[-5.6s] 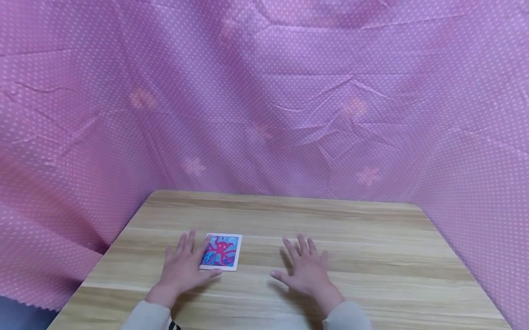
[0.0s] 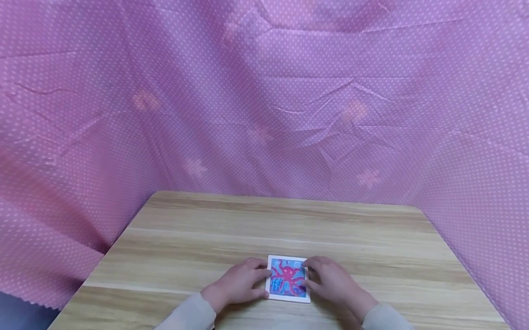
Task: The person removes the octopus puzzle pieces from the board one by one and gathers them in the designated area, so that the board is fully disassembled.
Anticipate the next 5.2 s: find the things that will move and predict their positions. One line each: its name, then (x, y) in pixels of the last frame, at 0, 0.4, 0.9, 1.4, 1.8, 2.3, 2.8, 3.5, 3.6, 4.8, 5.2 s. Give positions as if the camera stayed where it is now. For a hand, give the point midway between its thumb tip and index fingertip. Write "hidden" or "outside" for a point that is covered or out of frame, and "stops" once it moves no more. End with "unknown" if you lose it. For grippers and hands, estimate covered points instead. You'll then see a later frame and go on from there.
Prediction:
blue corner puzzle piece: (277, 264) (277, 264) (277, 264) (277, 264) (277, 263) (279, 262) (300, 259) (314, 263) (314, 263) hidden hidden
left hand: (268, 283) (270, 285) (270, 286) (269, 288) (268, 290) (268, 290) (268, 289) (268, 289) (268, 288) (275, 284) (280, 284)
right hand: (298, 273) (278, 261) (269, 261) (269, 264) (269, 265) (274, 260) (296, 255) (310, 258) (310, 258) (295, 251) (283, 260)

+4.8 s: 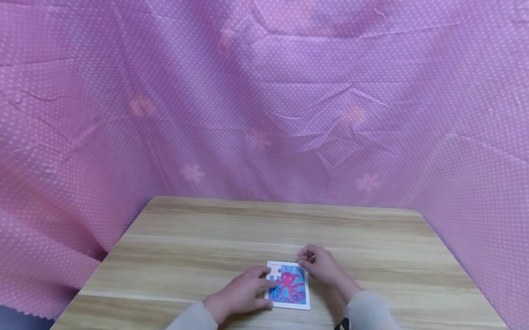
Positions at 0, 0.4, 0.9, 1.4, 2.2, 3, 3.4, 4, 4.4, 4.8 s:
blue and pink edge puzzle piece: (287, 270) (287, 270) (287, 270) (288, 277) (287, 272) (315, 273) (330, 274) (331, 277) stops
left hand: (273, 294) (278, 294) (279, 298) (279, 303) (278, 301) (278, 301) (278, 301) (279, 302) (278, 301) (281, 298)
right hand: (294, 259) (281, 269) (278, 277) (279, 280) (283, 270) unknown

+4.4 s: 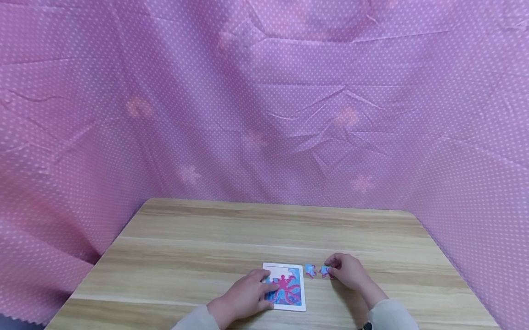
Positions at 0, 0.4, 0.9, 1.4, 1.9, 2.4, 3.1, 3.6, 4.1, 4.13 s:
blue corner puzzle piece: (294, 274) (294, 274) (294, 274) (294, 274) (295, 271) (297, 268) (322, 268) (340, 272) (345, 273) (345, 273)
right hand: (323, 267) (307, 265) (289, 274) (287, 280) (289, 273) (292, 268) (317, 266) (335, 269) (341, 271) (341, 271)

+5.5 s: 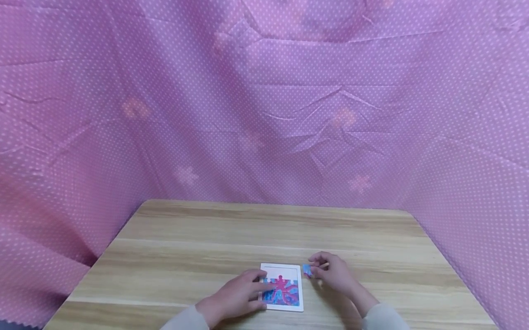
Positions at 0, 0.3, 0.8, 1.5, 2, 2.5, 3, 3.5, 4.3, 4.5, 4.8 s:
blue puzzle piece with pink tentacles: (269, 283) (269, 283) (269, 283) (269, 284) (271, 281) (295, 276) (311, 283) stops
left hand: (268, 295) (263, 298) (260, 302) (260, 303) (259, 303) (260, 304) (260, 303) (260, 303) (269, 305) stops
right hand: (305, 265) (286, 268) (270, 278) (268, 281) (271, 278) (295, 271) (310, 281) (312, 282) (290, 277) (283, 278) (277, 280)

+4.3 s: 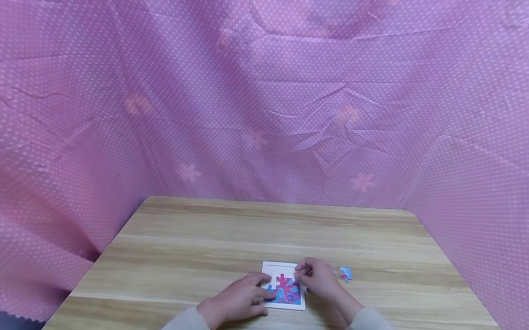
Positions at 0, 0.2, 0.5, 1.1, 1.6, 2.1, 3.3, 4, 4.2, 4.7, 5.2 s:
pink octopus body puzzle piece: (283, 282) (283, 282) (283, 282) (280, 274) (302, 261) (322, 266) (332, 287) hidden hidden hidden (328, 288)
blue puzzle piece with pink tentacles: (294, 285) (294, 285) (294, 285) (294, 285) (294, 285) (294, 285) (294, 285) (294, 285) (294, 285) (293, 282) (307, 274)
left hand: (271, 301) (273, 303) (273, 303) (268, 295) (267, 290) (270, 288) (274, 302) (284, 306) (284, 307) (282, 304) (281, 302)
right hand: (292, 274) (285, 275) (279, 277) (277, 268) (298, 255) (318, 260) (323, 276) (294, 277) (292, 279) (289, 275) (304, 270)

